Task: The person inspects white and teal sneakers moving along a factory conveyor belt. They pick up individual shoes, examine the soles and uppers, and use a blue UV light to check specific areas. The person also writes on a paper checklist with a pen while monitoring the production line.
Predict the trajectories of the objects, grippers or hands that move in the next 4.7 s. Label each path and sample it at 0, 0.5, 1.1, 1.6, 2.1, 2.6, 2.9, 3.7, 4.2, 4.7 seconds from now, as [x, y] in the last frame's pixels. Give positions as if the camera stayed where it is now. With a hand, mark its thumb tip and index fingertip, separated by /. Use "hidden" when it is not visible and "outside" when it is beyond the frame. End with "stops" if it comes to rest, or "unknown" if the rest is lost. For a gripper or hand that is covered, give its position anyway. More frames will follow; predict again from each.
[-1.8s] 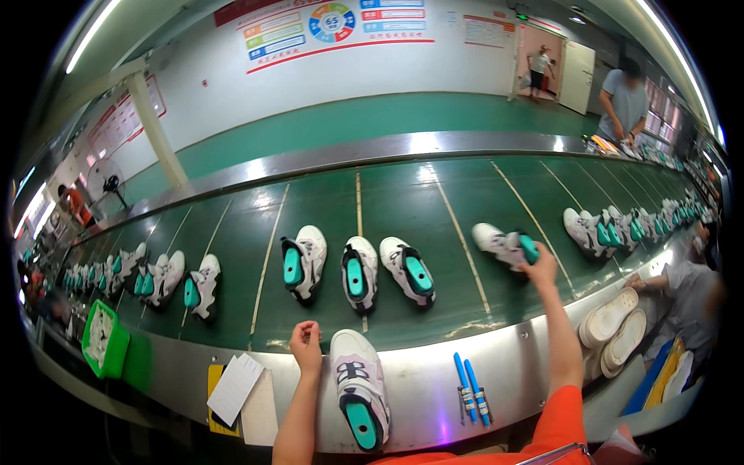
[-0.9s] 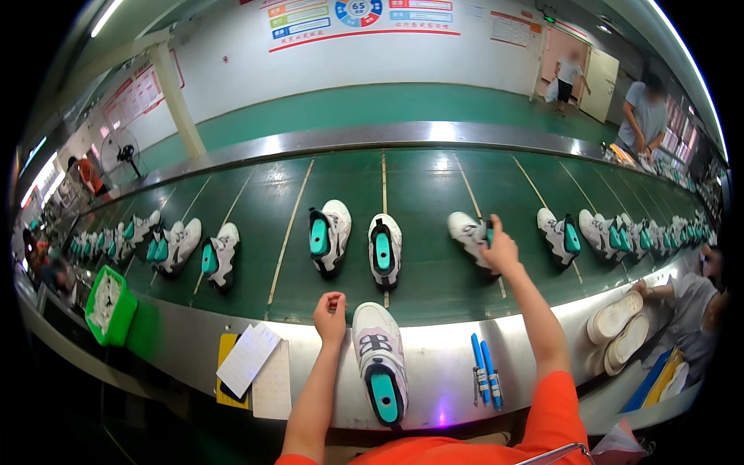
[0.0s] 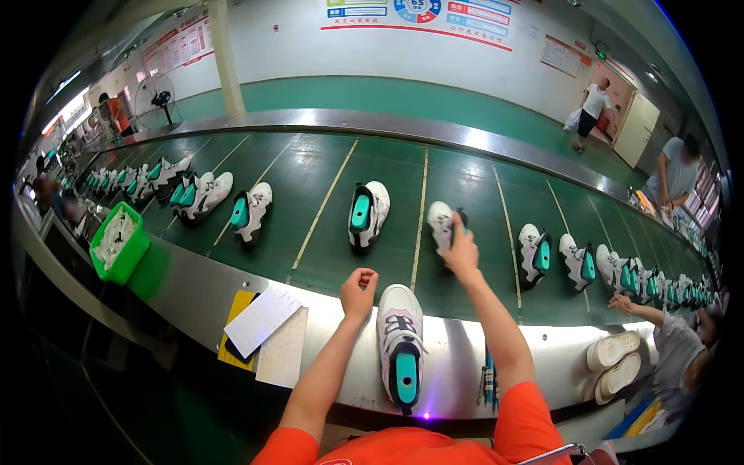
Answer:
white and teal sneaker: [448, 234] [503, 246] stops
white and teal sneaker: [369, 215] [369, 215] [373, 214] [432, 236] stops
white and teal sneaker: [251, 213] [251, 213] [251, 213] [251, 213] [251, 211] [272, 215] [281, 213] stops
bundle of blue pens with metal compasses: [489, 379] [489, 379] [489, 379] [489, 379] [489, 379] [489, 379] [489, 379] [489, 379] [494, 371] [505, 382]
left hand: [377, 275]/[374, 275] [377, 273]/[374, 274] [379, 275]/[376, 276] [381, 272]/[377, 271] [259, 219]/[232, 201] [266, 232]/[248, 209] [274, 234]/[254, 207] [369, 326]/[366, 306] [485, 393]/[474, 379] [491, 392]/[483, 378]
right hand: [449, 242]/[459, 213] [471, 268]/[490, 233] [369, 211]/[387, 192] [433, 232]/[445, 207] [432, 240]/[446, 212] [432, 242]/[447, 216] [426, 240]/[442, 216] [503, 375]/[514, 371] [501, 383]/[511, 385] [509, 385]/[510, 394]

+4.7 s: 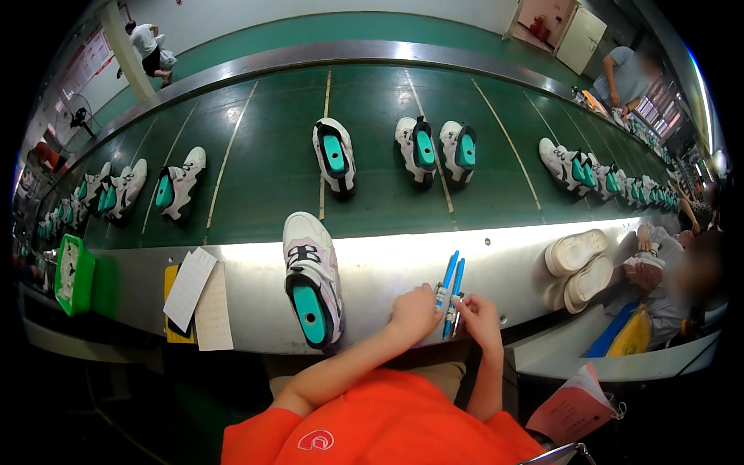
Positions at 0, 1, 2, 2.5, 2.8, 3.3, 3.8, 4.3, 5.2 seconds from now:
white and teal sneaker: [312, 279] [312, 279] [312, 279] [312, 278] [321, 278] [330, 270] [356, 309] [358, 308] [335, 260]
bundle of blue pens with metal compasses: [450, 299] [442, 309] [439, 336] [430, 308] [428, 305] [444, 299] [462, 293] [429, 339] [476, 304]
left hand: [438, 312]/[424, 298] [429, 333]/[426, 318] [422, 371]/[410, 344] [305, 277]/[315, 265] [305, 265]/[322, 254] [317, 217]/[296, 207] [378, 292]/[368, 255] [376, 290]/[368, 249] [324, 207]/[303, 186]
right hand: [457, 302]/[461, 311] [448, 324]/[451, 329] [426, 351]/[414, 339] [432, 292]/[428, 288] [429, 286]/[427, 284] [449, 281]/[447, 278] [482, 296]/[494, 270] [418, 342]/[467, 336] [496, 293]/[500, 278]

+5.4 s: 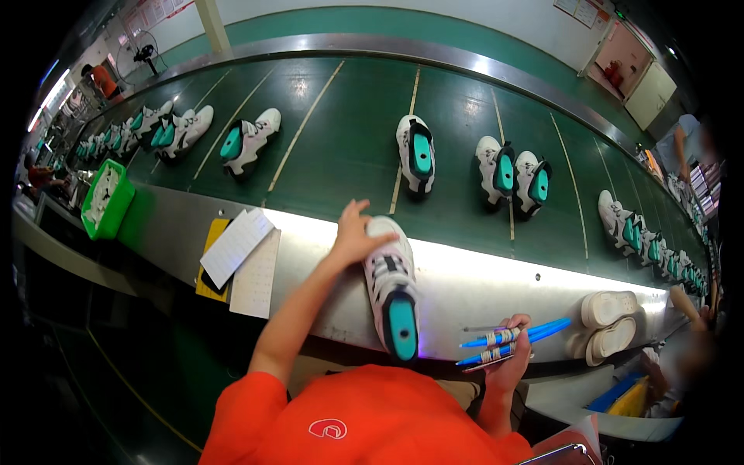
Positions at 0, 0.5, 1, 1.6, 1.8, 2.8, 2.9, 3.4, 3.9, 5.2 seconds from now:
white and teal sneaker: [250, 141] [250, 141] [250, 141] [250, 141] [250, 141] [250, 141] [250, 141] [250, 141] [250, 141] [276, 164]
white and teal sneaker: [392, 287] [396, 315] [408, 306] [415, 305] [416, 303] [419, 289] [422, 284] [416, 292] [386, 279] [364, 148]
bundle of blue pens with metal compasses: [507, 344] [500, 340] [524, 361] [504, 378] [500, 377] [520, 344] [520, 342] [558, 323] [497, 312] [485, 321]
left hand: [393, 237]/[376, 221] [403, 374]/[410, 401] [420, 365]/[430, 301] [427, 362]/[434, 286] [426, 363]/[434, 286] [431, 345]/[434, 244] [433, 342]/[433, 236] [427, 353]/[425, 267] [394, 355]/[409, 349] [263, 170]/[253, 142]
right hand: [528, 330]/[514, 324] [518, 324]/[506, 324] [550, 358]/[530, 344] [527, 386]/[517, 358] [524, 388]/[514, 358] [491, 354]/[495, 324] [485, 352]/[491, 323] [577, 324]/[560, 305] [512, 299]/[502, 301] [501, 311]/[491, 309]

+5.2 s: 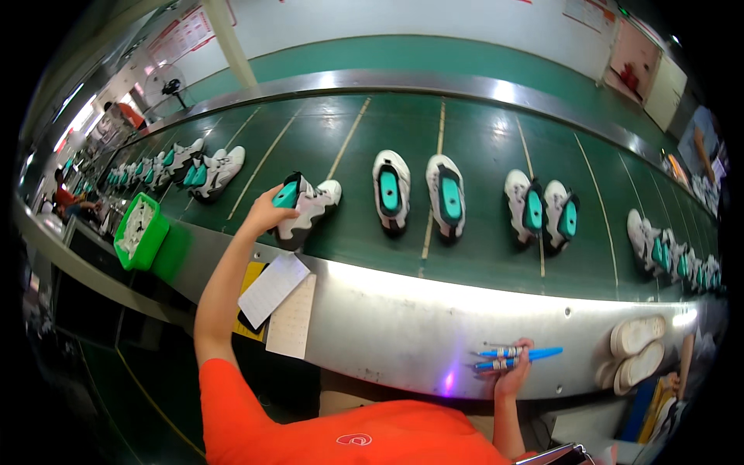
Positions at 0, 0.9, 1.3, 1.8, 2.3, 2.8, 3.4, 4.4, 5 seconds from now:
white and teal sneaker: [305, 209] [415, 320] [416, 320] [444, 367] [448, 369] [446, 375] [411, 324] [419, 359] [426, 357]
bundle of blue pens with metal compasses: [513, 358] [516, 358] [516, 353] [555, 381] [527, 404] [539, 393] [526, 382] [529, 392] [509, 419]
left hand: [292, 217]/[280, 187] [394, 300]/[370, 265] [435, 275]/[425, 256] [467, 359]/[463, 329] [469, 361]/[469, 328] [473, 364]/[470, 332] [413, 270]/[390, 254] [427, 412]/[432, 374] [438, 418]/[434, 349]
right hand: [528, 348]/[518, 346] [535, 345]/[523, 343] [535, 342]/[523, 339] [553, 375]/[574, 364] [510, 402]/[524, 424] [532, 394]/[564, 373] [547, 368]/[535, 361] [559, 381]/[540, 375] [531, 421]/[520, 404]

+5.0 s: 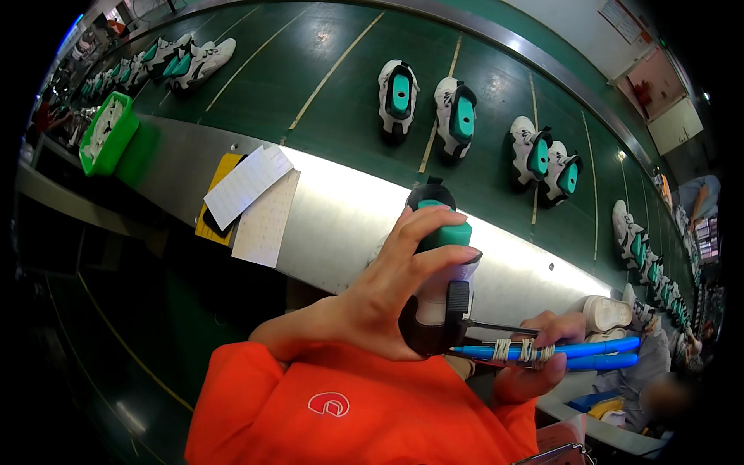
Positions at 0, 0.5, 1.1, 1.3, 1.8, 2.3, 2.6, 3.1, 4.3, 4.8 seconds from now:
white and teal sneaker: [437, 272] [435, 269] [441, 268] [435, 250] [436, 239] [393, 258] [380, 184] [360, 81] stops
bundle of blue pens with metal compasses: [536, 353] [535, 351] [548, 344] [556, 324] [584, 297] [500, 279] [488, 276] [486, 274] [453, 248] [478, 245]
left hand: [451, 348]/[477, 254] [449, 341]/[475, 250] [447, 332]/[477, 233] [446, 310]/[467, 197] [446, 302]/[460, 175] [402, 337]/[419, 345] [405, 269]/[412, 243] [369, 112]/[362, 93] [425, 158]/[430, 158] [434, 181]/[436, 178]
right hand: [564, 356]/[544, 338] [566, 360]/[544, 331] [558, 354]/[544, 322] [539, 341]/[535, 298] [604, 299]/[589, 270] [519, 266]/[507, 268] [508, 262]/[496, 263] [504, 261]/[492, 262] [452, 228]/[444, 242] [476, 226]/[465, 237]

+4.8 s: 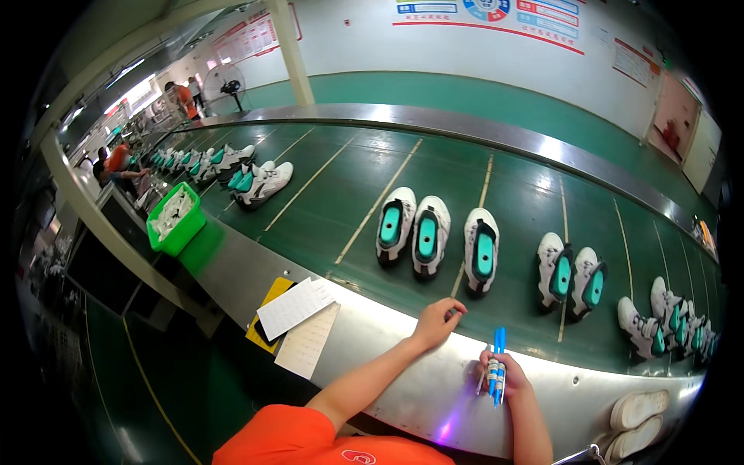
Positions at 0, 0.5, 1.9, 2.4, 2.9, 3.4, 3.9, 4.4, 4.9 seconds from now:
bundle of blue pens with metal compasses: [496, 370] [496, 369] [501, 365] [503, 364] [498, 363] [499, 363] [535, 365] [513, 444] outside
white paper checklist slip: [295, 308] [295, 308] [295, 308] [295, 308] [295, 308] [327, 346] [383, 402] [396, 443] [382, 452]
left hand: [459, 313]/[462, 310] [459, 313]/[460, 314] [448, 305]/[449, 310] [448, 305]/[449, 310] [344, 319]/[340, 305] [295, 312]/[297, 311] [348, 374]/[370, 386] [401, 413]/[375, 433] [346, 426]/[362, 447]
right hand: [496, 353]/[485, 363] [497, 354]/[486, 363] [502, 346]/[492, 356] [504, 344]/[494, 355] [500, 345]/[489, 355] [501, 345]/[492, 354] [545, 345]/[535, 347] [522, 450]/[540, 425] outside

